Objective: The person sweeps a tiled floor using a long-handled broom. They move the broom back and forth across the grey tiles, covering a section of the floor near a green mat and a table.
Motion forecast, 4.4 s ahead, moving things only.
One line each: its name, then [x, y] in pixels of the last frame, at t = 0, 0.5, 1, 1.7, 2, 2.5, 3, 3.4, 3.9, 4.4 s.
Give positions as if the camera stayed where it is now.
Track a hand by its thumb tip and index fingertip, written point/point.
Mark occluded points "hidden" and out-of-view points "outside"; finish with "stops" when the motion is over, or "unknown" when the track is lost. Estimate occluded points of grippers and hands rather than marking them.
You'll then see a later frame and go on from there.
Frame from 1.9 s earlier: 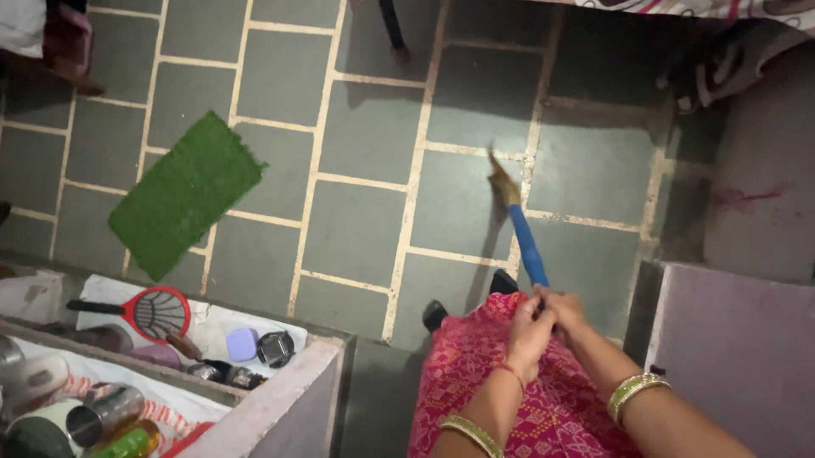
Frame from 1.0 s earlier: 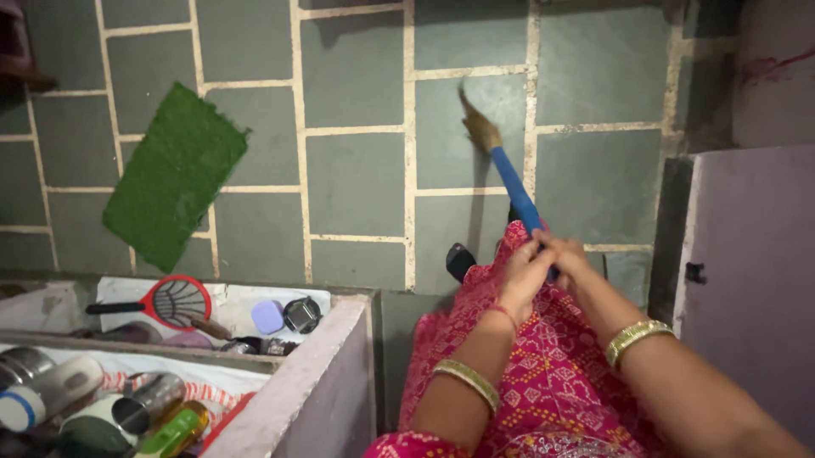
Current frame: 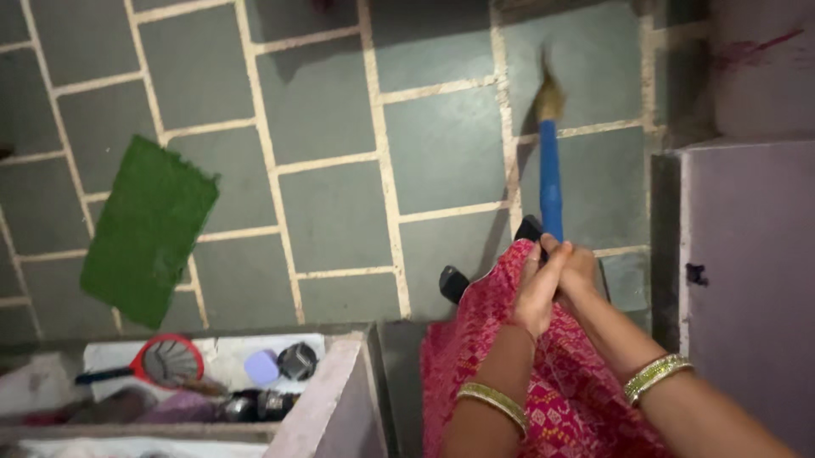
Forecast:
grass broom with blue handle: [549, 155] [426, 197] [523, 136] [473, 175] [538, 143] [446, 192] [522, 119] [449, 157] [525, 120] [478, 174]
left hand: [562, 247]/[561, 242] [509, 236]/[488, 237] [556, 202]/[549, 207] [547, 248]/[526, 237] [538, 241]/[511, 232] [526, 244]/[508, 237] [526, 227]/[518, 222] [535, 218]/[509, 212] [557, 237]/[536, 221] [554, 242]/[524, 239]
right hand: [544, 239]/[545, 258] [490, 244]/[504, 259] [535, 205]/[532, 220] [521, 241]/[518, 258] [524, 236]/[528, 248] [505, 255]/[515, 263] [522, 224]/[533, 229] [514, 229]/[517, 238] [536, 236]/[542, 240] [532, 252]/[533, 263]

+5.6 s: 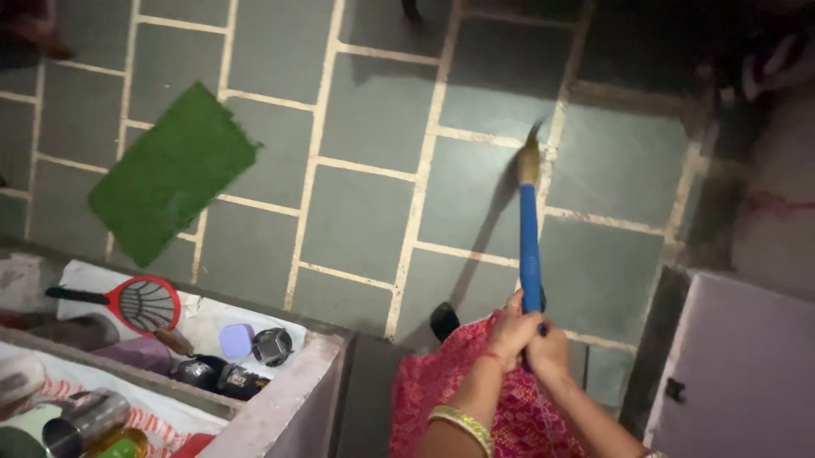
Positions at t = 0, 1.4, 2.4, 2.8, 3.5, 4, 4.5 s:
grass broom with blue handle: [527, 223] [522, 220] [569, 227] [470, 231] [488, 293] [473, 253] [468, 224]
left hand: [540, 313]/[530, 287] [542, 298]/[525, 277] [572, 314]/[549, 290] [517, 303]/[490, 290] [515, 373]/[487, 348] [514, 312]/[507, 313] [520, 320]/[503, 313]
right hand: [527, 322]/[526, 323] [540, 318]/[533, 321] [560, 340]/[568, 337] [524, 334]/[528, 321] [508, 393]/[516, 378] [498, 304]/[492, 307] [493, 318]/[507, 321]

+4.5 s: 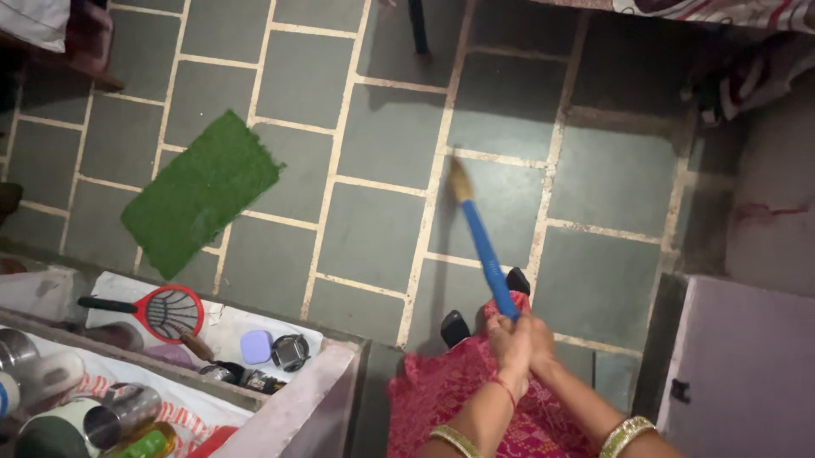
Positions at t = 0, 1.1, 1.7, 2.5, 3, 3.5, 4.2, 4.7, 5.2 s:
grass broom with blue handle: [478, 233] [495, 226] [465, 200] [431, 178] [494, 197] [428, 209] [410, 176] [492, 180] [436, 194]
left hand: [528, 316]/[512, 312] [551, 281]/[536, 279] [522, 259]/[506, 256] [481, 233]/[471, 234] [501, 261]/[496, 259] [485, 250]/[474, 258] [463, 233]/[453, 238] [491, 237]/[479, 240] [490, 247]/[478, 248]
right hand: [503, 320]/[516, 325] [529, 289]/[529, 296] [500, 269]/[500, 278] [466, 242]/[468, 255] [485, 271]/[482, 279] [470, 263]/[464, 273] [443, 254]/[451, 268] [473, 253]/[465, 263] [471, 255]/[471, 268]

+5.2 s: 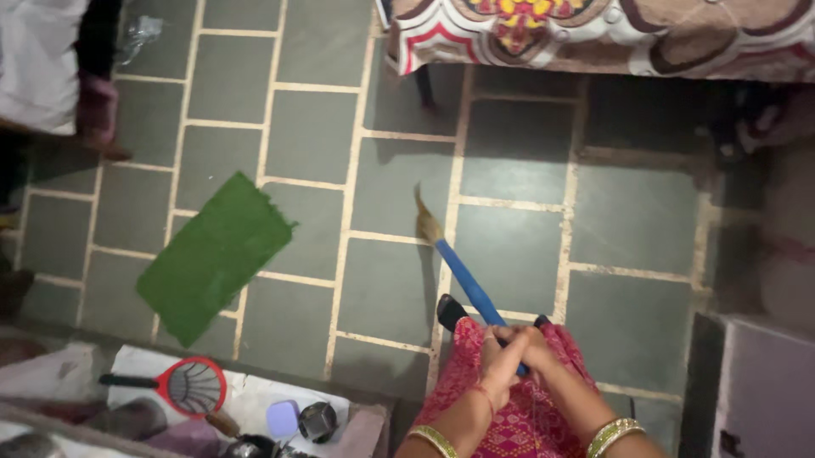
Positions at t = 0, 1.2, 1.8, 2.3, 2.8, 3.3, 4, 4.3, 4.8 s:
grass broom with blue handle: [458, 270] [604, 284] [531, 287] [611, 260] [549, 292] [606, 260] [616, 282] [542, 279] [622, 303]
left hand: [524, 335]/[510, 330] [651, 358]/[635, 352] [624, 359]/[595, 351] [651, 356]/[636, 344] [640, 367]/[606, 358] [643, 365]/[633, 354] [657, 371]/[630, 357] [626, 378]/[595, 363] [661, 395]/[642, 376]
right hand: [500, 330]/[500, 340] [618, 346]/[614, 363] [585, 357]/[594, 367] [614, 341]/[618, 355] [598, 359]/[604, 375] [615, 356]/[621, 372] [616, 361]/[622, 382] [604, 381]/[610, 385] [628, 396]/[635, 398]

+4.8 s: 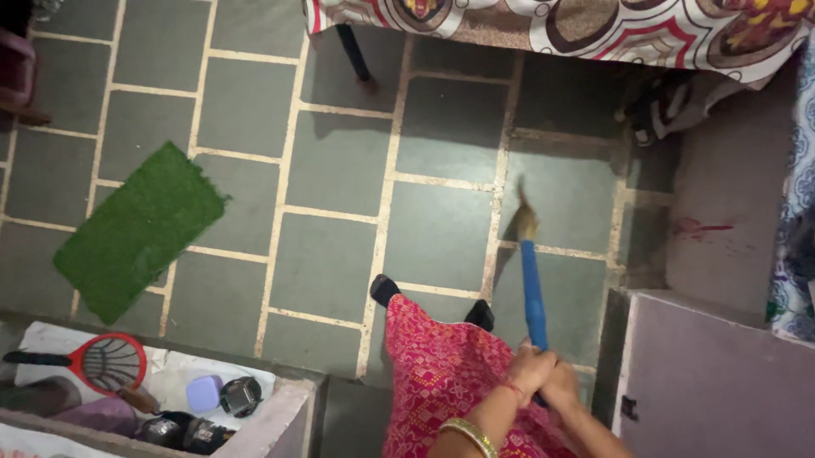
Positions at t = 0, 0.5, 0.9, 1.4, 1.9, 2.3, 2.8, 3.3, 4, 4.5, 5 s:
grass broom with blue handle: [530, 271] [446, 284] [492, 274] [411, 272] [474, 256] [450, 271] [468, 228] [464, 209] [472, 222] [400, 243] [456, 213]
left hand: [551, 355]/[540, 339] [512, 356]/[496, 342] [526, 361]/[519, 358] [469, 342]/[452, 330] [505, 332]/[492, 320] [489, 312]/[487, 308] [473, 254]/[453, 240] [465, 241]/[457, 218] [468, 252]/[467, 230] [426, 263]/[409, 249] [457, 246]/[452, 229]
right hand: [530, 359]/[538, 363] [503, 366]/[505, 368] [518, 371]/[518, 377] [487, 401]/[498, 383] [503, 331]/[505, 333] [496, 320]/[499, 316] [486, 290]/[501, 280] [451, 262]/[460, 257] [451, 275]/[460, 271] [429, 291]/[438, 278] [450, 264]/[457, 255]

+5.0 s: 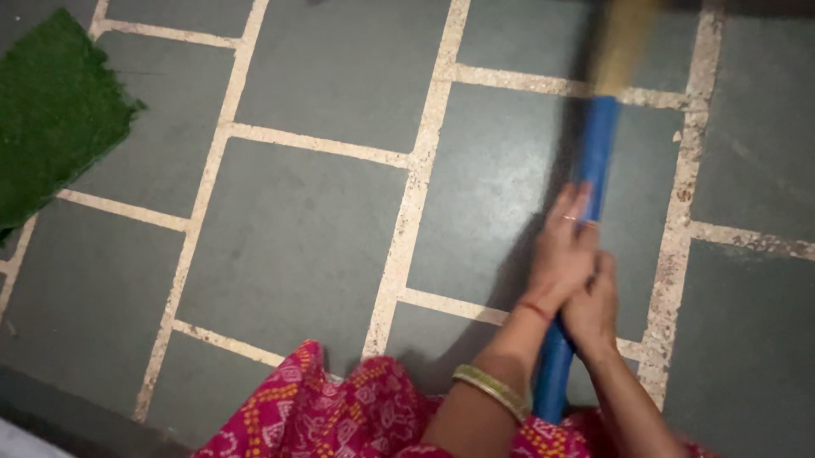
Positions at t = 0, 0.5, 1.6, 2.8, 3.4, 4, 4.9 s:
grass broom with blue handle: [596, 146] [686, 181] [492, 172] [610, 175] [553, 187] [535, 202] [647, 192]
left hand: [591, 224]/[579, 185] [603, 286]/[597, 275] [531, 266]/[506, 247] [552, 271]/[548, 262] [564, 280]/[540, 275] [552, 294]/[518, 270] [615, 262]/[596, 234]
right hand: [565, 267]/[581, 250] [624, 244]/[627, 255] [526, 276]/[533, 264] [565, 273]/[576, 268] [547, 281]/[554, 289] [535, 299]/[541, 291] [592, 257]/[598, 259]

